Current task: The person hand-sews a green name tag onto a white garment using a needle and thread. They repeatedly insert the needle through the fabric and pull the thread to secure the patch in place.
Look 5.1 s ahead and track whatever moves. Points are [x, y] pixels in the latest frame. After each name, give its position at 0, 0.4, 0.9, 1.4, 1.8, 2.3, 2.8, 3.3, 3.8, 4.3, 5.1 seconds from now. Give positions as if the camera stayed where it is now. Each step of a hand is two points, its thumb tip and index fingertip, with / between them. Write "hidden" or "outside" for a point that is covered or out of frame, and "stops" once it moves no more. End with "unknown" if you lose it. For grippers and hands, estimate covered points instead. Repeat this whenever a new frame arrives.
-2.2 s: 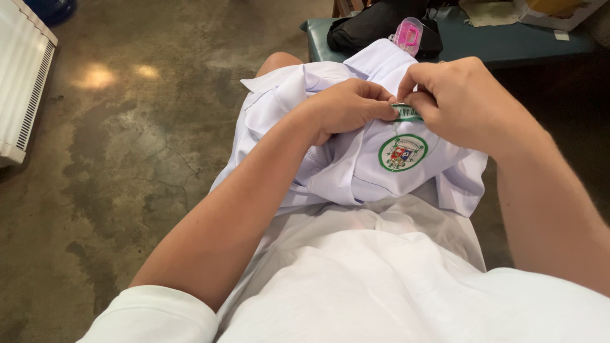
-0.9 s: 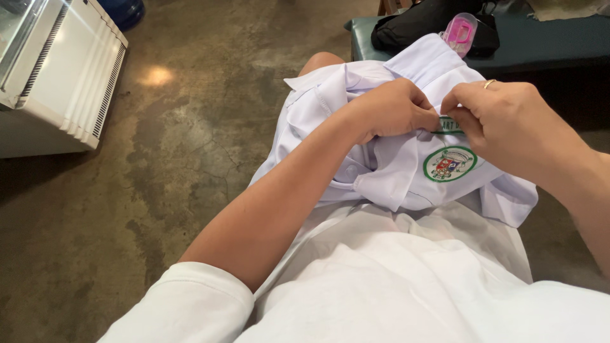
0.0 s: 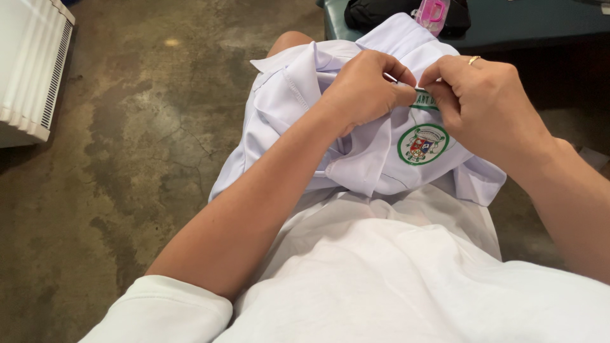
green name tag: [426, 99] [425, 101] [426, 102] [430, 101] [439, 97] [437, 97] [434, 93] [431, 89] [416, 97] [422, 101] [419, 102]
sewing needle with thread: [418, 88] [419, 87] [420, 87] [419, 84] [429, 79] [429, 79] [427, 75] [424, 71] [414, 79] [419, 83] [416, 83]
left hand: [410, 101]/[409, 87] [410, 105]/[409, 86] [408, 104]/[405, 86] [405, 96]/[408, 78] [412, 102]/[412, 82] [410, 99]/[412, 80] [409, 97]/[411, 82] [406, 91]/[408, 79] [395, 96]/[398, 87] [398, 101]/[401, 93] [393, 105]/[394, 92]
right hand: [433, 87]/[430, 82] [431, 88]/[431, 83] [431, 89]/[432, 81] [435, 88]/[430, 80] [446, 78]/[441, 71] [448, 80]/[441, 78] [440, 76]/[437, 76] [437, 73]/[432, 74] [426, 80]/[420, 79] [429, 86]/[427, 82] [425, 83]/[421, 84]

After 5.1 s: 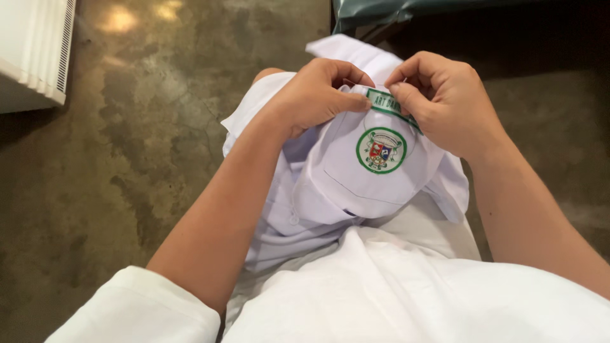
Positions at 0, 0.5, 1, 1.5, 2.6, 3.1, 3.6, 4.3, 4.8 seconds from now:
white uniform shirt: [343, 157] [344, 146] [344, 142] [340, 140] stops
sewing needle with thread: [385, 88] [383, 88] [385, 76] [384, 74] [379, 78] stops
left hand: [366, 109]/[368, 93] [370, 115]/[369, 112] [370, 107]/[372, 91] [368, 109]/[367, 94] [359, 107]/[356, 96] [363, 104]/[359, 96] [365, 106]/[360, 97] [361, 112]/[365, 94] [350, 103]/[359, 83]
right hand: [393, 88]/[390, 88] [392, 90]/[389, 90] [396, 79]/[391, 76] [393, 78]/[388, 76] stops

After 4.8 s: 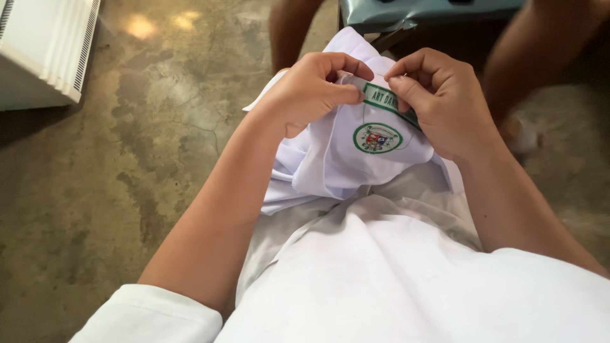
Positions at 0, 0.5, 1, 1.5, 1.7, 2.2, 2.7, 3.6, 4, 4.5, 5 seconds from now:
white uniform shirt: [343, 138] [347, 136] [350, 137] [345, 137] [337, 135] [340, 138] [346, 149] stops
green name tag: [389, 99] [392, 96] [398, 94] [386, 86] [368, 94] [382, 105] [388, 119] [391, 117] [390, 117] [391, 116] [392, 122]
sewing needle with thread: [384, 79] [394, 74] [400, 70] [391, 67] [373, 76] [390, 74] [393, 83] [386, 83] [386, 82] [385, 84] [387, 94]
left hand: [354, 103]/[363, 84] [358, 97]/[341, 76] [366, 113]/[355, 132] [352, 54]/[367, 63] [339, 42]/[346, 52] [362, 78]/[361, 69] [382, 97]/[370, 74] [382, 94]/[368, 73] [381, 93]/[369, 73] [382, 93]/[369, 76] [385, 97]/[368, 82]
right hand: [392, 82]/[390, 81] [398, 76]/[397, 76] [405, 72]/[404, 72] [401, 67]/[397, 65] [385, 80]/[380, 77] [408, 74]/[402, 73] [412, 79]/[407, 80] [400, 81]/[399, 83] [402, 81]/[400, 82] [399, 85]/[399, 85] [399, 93]/[400, 88]

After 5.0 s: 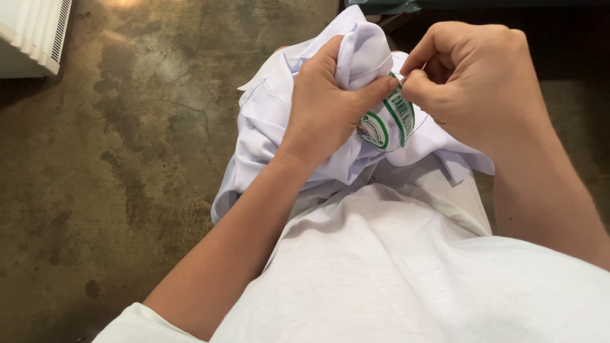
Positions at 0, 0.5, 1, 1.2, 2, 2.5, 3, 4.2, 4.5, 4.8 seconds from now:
green name tag: [401, 111] [398, 117] [402, 108] [401, 113] [398, 121] [402, 120] [394, 115] [387, 92] [387, 88] [388, 86]
sewing needle with thread: [397, 79] [395, 86] [400, 82] [397, 86] [390, 94] [393, 93] [387, 92] [388, 87] stops
left hand: [396, 82]/[378, 65] [394, 94]/[376, 70] [389, 86]/outside [389, 97]/[405, 54] [381, 109]/[381, 91] [386, 110]/[381, 82] [376, 110]/[368, 82] [384, 95]/[375, 69] [384, 89]/[368, 72] [384, 88]/[369, 72]
right hand: [411, 79]/[413, 74] [405, 89]/[403, 85] [412, 84]/[409, 82] [412, 90]/[407, 85] [401, 101]/[398, 90] [402, 94]/[400, 94] [399, 94]/[396, 91] [397, 91]/[396, 85] stops

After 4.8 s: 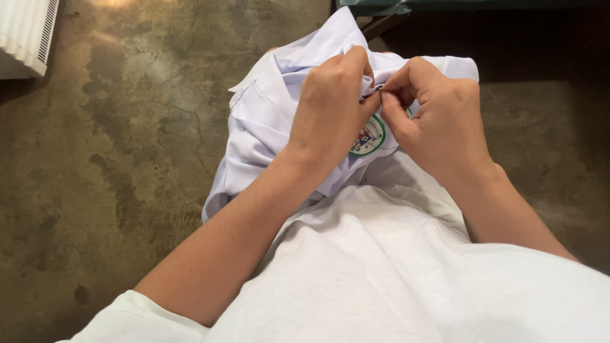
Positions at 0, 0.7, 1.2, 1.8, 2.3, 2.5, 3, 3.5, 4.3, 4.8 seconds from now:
green name tag: [379, 90] [386, 86] [387, 96] [386, 107] [382, 107] [381, 104] [382, 112] [380, 103] stops
sewing needle with thread: [380, 89] [391, 81] [390, 85] [386, 97] [382, 99] [381, 100] [376, 97] [384, 96] stops
left hand: [375, 91]/[360, 76] [382, 92]/[370, 71] [375, 107]/[377, 84] [379, 120]/[369, 92] [374, 112]/[361, 80] [375, 111]/[361, 82] [370, 103]/[359, 79] [373, 106]/[364, 83] stops
right hand: [387, 93]/[390, 90] [394, 85]/[400, 82] [396, 89]/[399, 86] [395, 101]/[395, 95] [388, 105]/[391, 98] [389, 105]/[390, 99] [390, 102]/[384, 95] [389, 101]/[394, 95] stops

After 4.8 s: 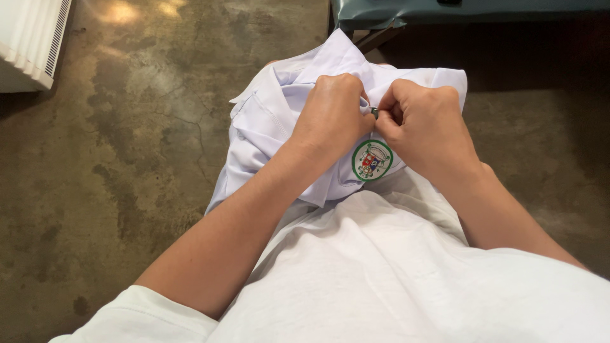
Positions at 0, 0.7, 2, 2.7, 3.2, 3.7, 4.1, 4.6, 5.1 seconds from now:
white uniform shirt: [347, 154] [339, 144] [328, 147] [335, 149] [338, 150] [346, 141] [341, 136] [344, 137] [347, 139]
green name tag: [375, 113] [382, 123] [371, 103] [372, 120] [380, 119] [400, 103] [412, 95] [405, 100] [400, 104]
sewing needle with thread: [376, 111] [454, 38] [346, 130] [377, 112] [389, 107] [412, 90] [425, 83] [417, 91] [410, 95]
left hand: [368, 119]/[359, 100] [358, 114]/[357, 113] [351, 102]/[359, 100] [356, 131]/[360, 115] [353, 147]/[354, 111] [368, 133]/[370, 89] [380, 116]/[385, 100] [371, 110]/[377, 104] [373, 91]/[378, 94]
right hand: [382, 113]/[385, 112] [462, 32]/[459, 35] [360, 131]/[350, 136] [385, 114]/[381, 111] [397, 108]/[392, 106] [422, 89]/[415, 88] [438, 79]/[430, 78] [431, 85]/[424, 84] [423, 89]/[416, 89]

